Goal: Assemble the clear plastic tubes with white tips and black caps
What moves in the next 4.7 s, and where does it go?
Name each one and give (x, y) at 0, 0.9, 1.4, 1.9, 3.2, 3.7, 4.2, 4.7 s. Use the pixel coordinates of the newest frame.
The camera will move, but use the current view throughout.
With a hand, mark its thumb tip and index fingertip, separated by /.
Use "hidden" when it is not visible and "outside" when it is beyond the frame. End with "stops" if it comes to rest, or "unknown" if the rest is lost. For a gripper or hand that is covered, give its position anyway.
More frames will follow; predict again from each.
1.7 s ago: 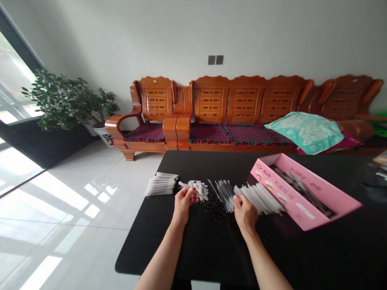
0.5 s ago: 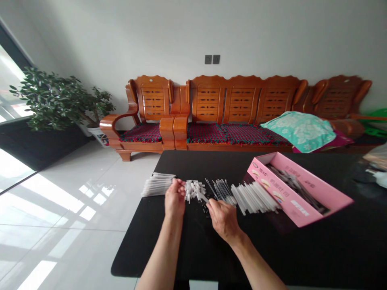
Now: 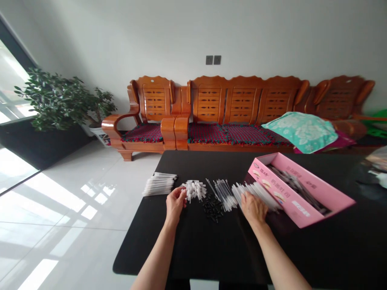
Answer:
clear plastic tube: hidden hidden hidden (155, 199) (175, 190) (198, 187) (198, 181) (195, 184)
left hand: (188, 189)/(187, 189) (184, 191)/(184, 187) (167, 189)/(167, 181) (165, 199)/(167, 190) (181, 196)/(188, 191) (195, 191)/(196, 183) (200, 180)/(201, 182) (197, 181)/(199, 184)
right hand: (244, 193)/(245, 198) (237, 200)/(236, 200) (236, 200)/(236, 200) (236, 200)/(236, 200) (221, 200)/(220, 201) (209, 195)/(208, 202) (211, 189)/(211, 198) (208, 192)/(208, 195)

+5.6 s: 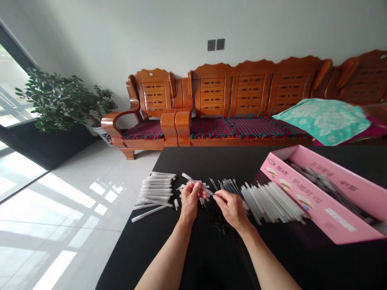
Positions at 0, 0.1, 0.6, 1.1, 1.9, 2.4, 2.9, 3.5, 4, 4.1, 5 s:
clear plastic tube: (198, 184) (198, 183) (200, 185) (199, 185) (188, 182) (189, 181) (194, 182) (209, 194) (212, 195) (214, 197) (231, 193)
thin pen refill: hidden hidden hidden hidden hidden (216, 196) (239, 196) hidden hidden hidden hidden
small black cap: (215, 196) (215, 195) (217, 197) (215, 197) (216, 207) hidden hidden hidden hidden hidden hidden
small white tip: (184, 175) (184, 175) (188, 175) (186, 175) (175, 175) (174, 176) (183, 176) (197, 185) (201, 186) (202, 187) (194, 182)
left hand: (201, 182)/(202, 185) (200, 182)/(202, 185) (203, 184)/(205, 187) (201, 182)/(203, 186) (191, 179)/(193, 181) (190, 179)/(192, 181) (200, 183)/(202, 182) (196, 182)/(201, 180) (201, 184)/(204, 184) (201, 184)/(205, 184) (190, 179)/(193, 180)
right hand: (215, 195)/(214, 199) (213, 195)/(215, 196) (216, 198)/(217, 200) (216, 196)/(215, 201) (216, 204)/(218, 208) (224, 201)/(224, 207) (243, 198)/(248, 205) (216, 199)/(212, 202) (216, 198)/(213, 203) (217, 197)/(212, 205) (230, 191)/(227, 189)

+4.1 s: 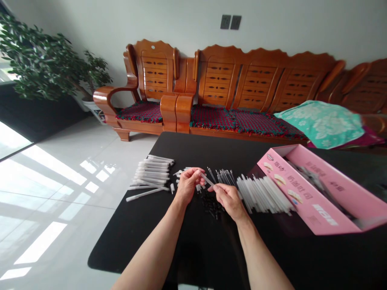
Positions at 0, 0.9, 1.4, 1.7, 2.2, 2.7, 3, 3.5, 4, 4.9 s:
clear plastic tube: (212, 184) (229, 183) (269, 193) hidden hidden hidden hidden hidden hidden hidden
clear plastic tube: hidden hidden hidden (142, 188) (146, 186) (199, 171) (200, 171) (194, 173) stops
small white tip: (201, 174) (193, 168) (192, 173) hidden hidden hidden hidden hidden hidden hidden
left hand: (201, 171)/(204, 172) (191, 165)/(193, 167) (195, 172)/(194, 170) (178, 171)/(180, 169) (163, 189)/(170, 188) (206, 179)/(214, 178) (206, 180)/(210, 175) (197, 170)/(199, 174) stops
right hand: (216, 186)/(210, 192) (228, 181)/(226, 179) (265, 189)/(267, 187) (244, 179)/(244, 180) (237, 178)/(237, 180) (218, 184)/(214, 189) (216, 183)/(213, 188) (211, 186)/(208, 187) (209, 186)/(208, 187) (209, 184)/(210, 181)

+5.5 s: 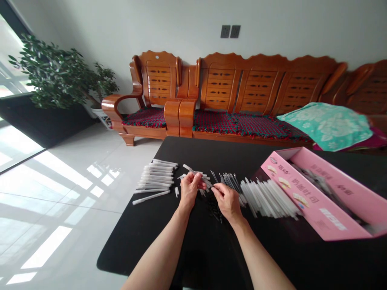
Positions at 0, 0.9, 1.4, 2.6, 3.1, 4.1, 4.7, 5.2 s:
clear plastic tube: (198, 176) (190, 172) (196, 175) (208, 186) (213, 189) (262, 190) hidden hidden
small white tip: (185, 166) (176, 166) (183, 165) (198, 176) (201, 177) (192, 174) hidden hidden
left hand: (201, 173)/(201, 178) (193, 169)/(194, 173) (200, 172)/(200, 176) (199, 173)/(204, 173) (202, 174)/(206, 177) (193, 175)/(192, 171) (174, 171)/(174, 168) (160, 198)/(163, 198)
right hand: (214, 188)/(212, 188) (221, 189)/(220, 190) (216, 189)/(214, 188) (214, 190)/(213, 196) (212, 191)/(213, 200) (260, 189)/(261, 192) (243, 182)/(242, 183) (239, 183)/(237, 184)

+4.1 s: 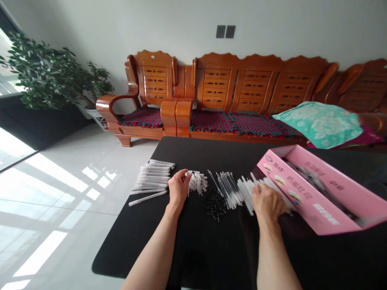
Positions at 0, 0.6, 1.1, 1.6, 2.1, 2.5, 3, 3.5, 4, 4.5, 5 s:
clear plastic tube: (148, 197) (148, 197) (151, 201) (204, 189) (213, 174) (203, 181) (199, 179) stops
small white tip: hidden hidden hidden hidden (199, 166) (193, 168) (184, 172) stops
left hand: (190, 175)/(189, 171) (171, 170)/(171, 168) (157, 198)/(160, 198) (210, 188)/(214, 188) (195, 178)/(199, 171) (197, 177)/(199, 174) (194, 175)/(196, 174) stops
right hand: (256, 186)/(257, 190) (239, 181)/(239, 182) (235, 181)/(234, 182) (218, 185)/(216, 197) (231, 179)/(225, 186) (221, 182)/(215, 190) (216, 185)/(214, 195) (216, 186)/(212, 194) (215, 187)/(214, 193) (214, 187)/(213, 193) (213, 189)/(214, 188)

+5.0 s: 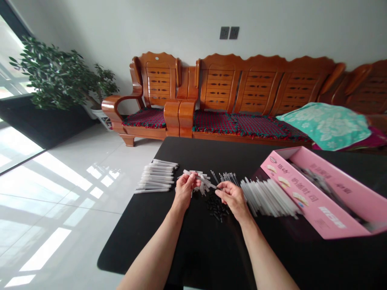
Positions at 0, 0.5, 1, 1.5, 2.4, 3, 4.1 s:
clear plastic tube: (200, 179) (200, 179) (193, 173) (200, 178) (195, 176) (212, 191) (209, 190)
thin pen refill: hidden hidden hidden (211, 183) (233, 189) hidden hidden
small white tip: (185, 172) (185, 171) (179, 170) (185, 170) (181, 170) (199, 177) (198, 178)
left hand: (196, 174)/(197, 175) (196, 174)/(197, 175) (190, 171)/(191, 172) (196, 174)/(197, 174) (190, 172)/(193, 172) (200, 177)/(205, 176) (198, 175)/(201, 177)
right hand: (216, 190)/(217, 189) (217, 188)/(216, 192) (220, 190)/(219, 192) (219, 188)/(216, 190) (231, 189)/(236, 196) (216, 190)/(210, 199) (209, 192)/(209, 199)

